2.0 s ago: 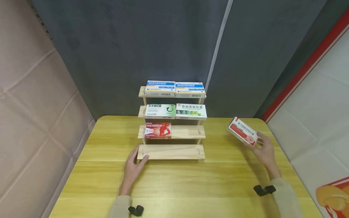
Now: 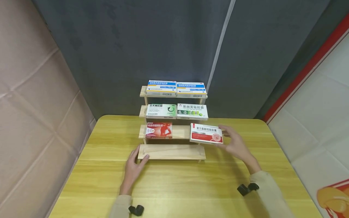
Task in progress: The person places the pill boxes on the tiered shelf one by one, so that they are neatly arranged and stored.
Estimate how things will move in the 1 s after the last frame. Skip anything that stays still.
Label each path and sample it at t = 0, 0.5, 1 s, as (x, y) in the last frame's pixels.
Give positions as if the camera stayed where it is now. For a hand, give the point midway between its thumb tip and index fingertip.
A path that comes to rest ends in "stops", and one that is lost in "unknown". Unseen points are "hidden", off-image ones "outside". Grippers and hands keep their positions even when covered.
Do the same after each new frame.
white and red pill box: (207, 134) (195, 133) (190, 132)
right hand: (218, 137) (206, 135) (200, 134)

